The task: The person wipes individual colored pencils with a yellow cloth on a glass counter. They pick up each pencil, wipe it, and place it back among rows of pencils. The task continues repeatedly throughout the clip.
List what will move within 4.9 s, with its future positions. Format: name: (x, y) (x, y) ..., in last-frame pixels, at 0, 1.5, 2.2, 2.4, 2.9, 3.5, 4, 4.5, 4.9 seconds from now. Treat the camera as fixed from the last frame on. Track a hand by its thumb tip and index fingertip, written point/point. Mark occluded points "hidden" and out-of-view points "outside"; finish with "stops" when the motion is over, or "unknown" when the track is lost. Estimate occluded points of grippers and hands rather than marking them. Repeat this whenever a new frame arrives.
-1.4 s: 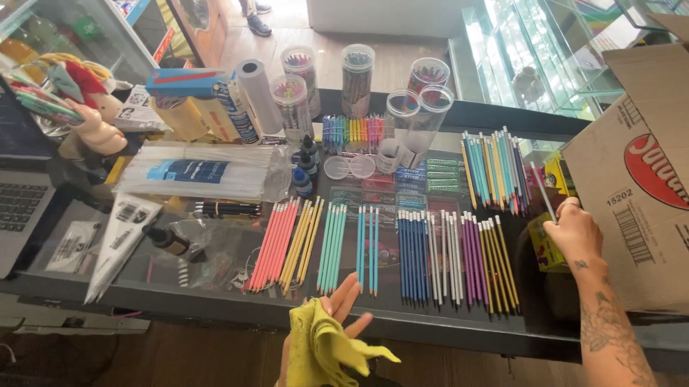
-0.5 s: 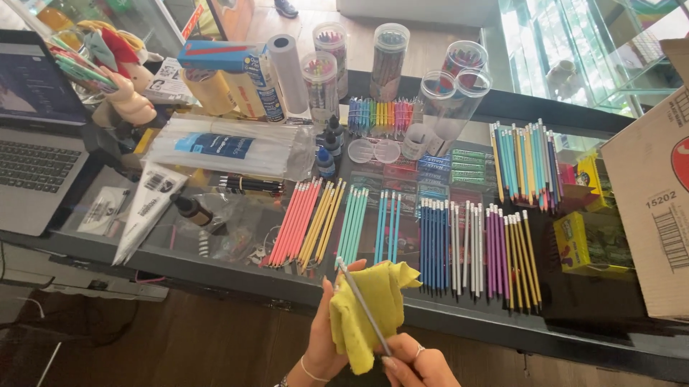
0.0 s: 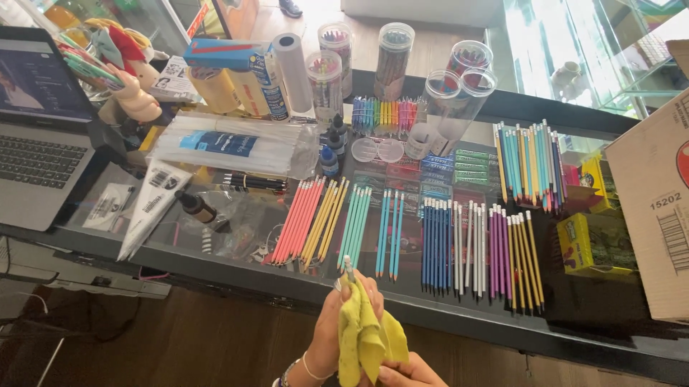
yellow cloth: (366, 335) (420, 355) (360, 319) (362, 319) stops
silver pencil: (353, 282) (445, 320) (476, 227) (468, 242) (467, 252) hidden hidden hidden hidden
left hand: (351, 285)/(371, 304) (429, 331)/(418, 350) (359, 284)/(357, 304) (360, 284)/(357, 303) (360, 283)/(361, 300) (362, 285)/(361, 313) (363, 285)/(366, 303) stops
right hand: (376, 366)/(357, 364) (473, 298)/(463, 303) (483, 187)/(483, 208) (462, 201)/(470, 213) (459, 213)/(470, 202) (486, 171)/(516, 151) (495, 169)/(526, 151) (508, 175)/(528, 157) (503, 187)/(510, 168)

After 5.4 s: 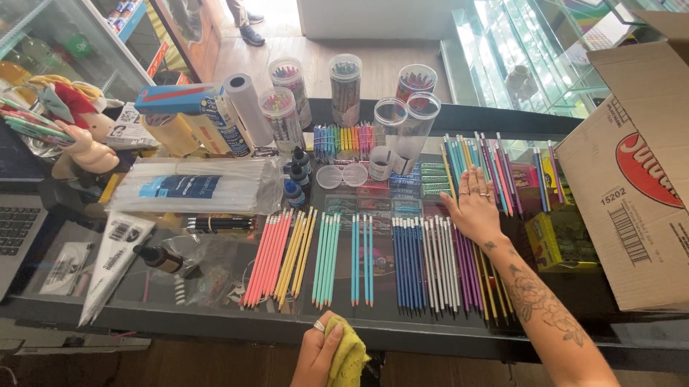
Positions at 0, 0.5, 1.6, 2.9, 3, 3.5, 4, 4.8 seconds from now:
yellow cloth: (347, 353) (347, 355) (349, 355) (350, 355) (348, 356) (351, 359) (351, 360) (356, 327)
left hand: (341, 321)/(345, 347) (342, 322)/(349, 341) (343, 322)/(348, 340) (343, 324)/(348, 342) (343, 325)/(350, 339) (345, 325)/(344, 345) (345, 326)/(344, 345) (320, 303)/(362, 280)
right hand: (442, 195)/(465, 171) (456, 194)/(472, 166) (496, 176)/(505, 156) (488, 177)/(492, 172) (487, 182)/(490, 181) (479, 180)/(484, 182) (471, 181)/(488, 182) (407, 355)/(406, 357)

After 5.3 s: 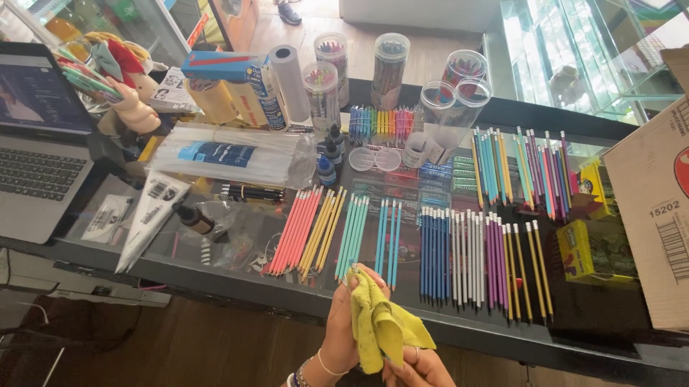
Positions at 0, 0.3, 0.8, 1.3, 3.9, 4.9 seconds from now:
yellow cloth: (382, 322) (388, 330) (407, 358) (419, 367) (408, 344) (404, 340)
light blue pencil: (356, 277) (359, 272) (420, 329) (454, 348) hidden hidden
left hand: (354, 277)/(378, 286) (363, 287)/(389, 299) (417, 336)/(409, 349) (430, 363)/(415, 374) (398, 334)/(415, 341) (393, 328)/(410, 338)
right hand: (391, 355)/(385, 375) (382, 353)/(384, 363) (435, 321)/(420, 317) (482, 331)/(468, 337) (408, 370)/(406, 376) (399, 368)/(394, 368)

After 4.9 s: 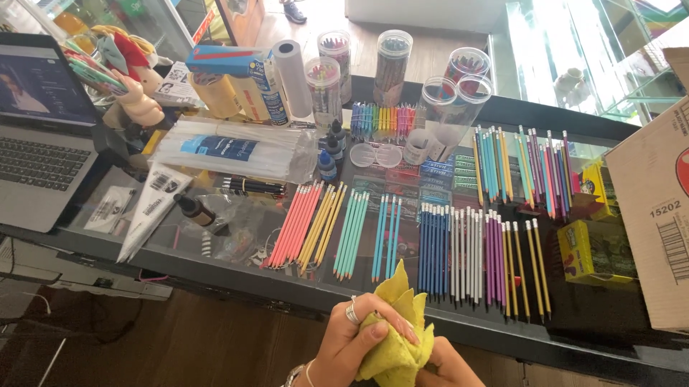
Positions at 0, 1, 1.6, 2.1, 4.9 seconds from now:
yellow cloth: (396, 331) (305, 297) (294, 305) (311, 308) hidden
light blue pencil: hidden (371, 253) (373, 240) (366, 235) (366, 235)
yellow pencil: (478, 170) (478, 170) (478, 170) (478, 168) (419, 317)
left hand: (386, 318)/(403, 330) (269, 278)/(296, 270) (265, 286)/(288, 282) (275, 277)/(315, 263) unknown
right hand: (393, 361)/(388, 361) (398, 233)/(375, 227) (391, 222)/(373, 220) (470, 198)/(490, 201) (444, 311)/(434, 310)

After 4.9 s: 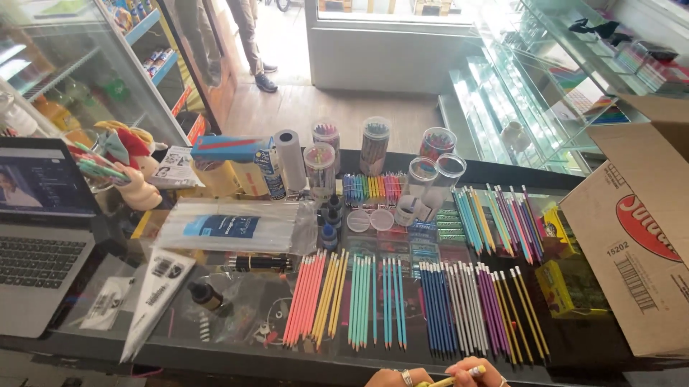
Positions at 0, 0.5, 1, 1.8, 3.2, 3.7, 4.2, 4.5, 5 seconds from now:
yellow cloth: hidden hidden outside outside (294, 384) (295, 384) (298, 384) (297, 384) outside
yellow pencil: (444, 382) outside outside (483, 386) (342, 307) (340, 306) (336, 311) (352, 316) (352, 316)

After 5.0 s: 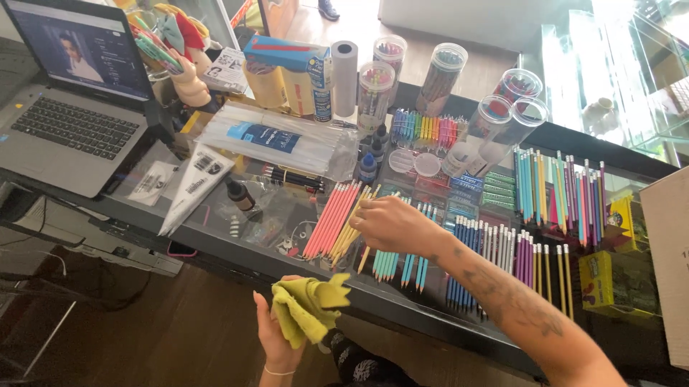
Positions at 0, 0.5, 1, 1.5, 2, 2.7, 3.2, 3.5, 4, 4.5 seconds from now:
yellow cloth: (308, 306) (407, 327) (450, 351) (457, 349) (466, 338) (464, 344) (454, 346) (457, 342) (461, 343) (360, 292)
yellow pencil: (353, 230) (393, 314) (435, 335) (426, 328) hidden hidden hidden hidden hidden (437, 352)
left hand: (255, 294)/(299, 281) (359, 277)/(407, 278) (421, 332)/(440, 309) (432, 326)/(456, 324) (443, 333)/(459, 338) (441, 343)/(457, 346) (427, 363)/(442, 359) (428, 360)/(444, 356) (436, 361)/(451, 356) (336, 265)/(351, 263)
right hand: (365, 226)/(356, 224) (406, 329)/(402, 323) (445, 351)/(439, 340) (444, 356)/(439, 336) (444, 369)/(430, 359) (447, 378)/(429, 356) (442, 385)/(433, 375) (446, 380)/(442, 362) (450, 362)/(448, 359) (427, 346)/(415, 344)

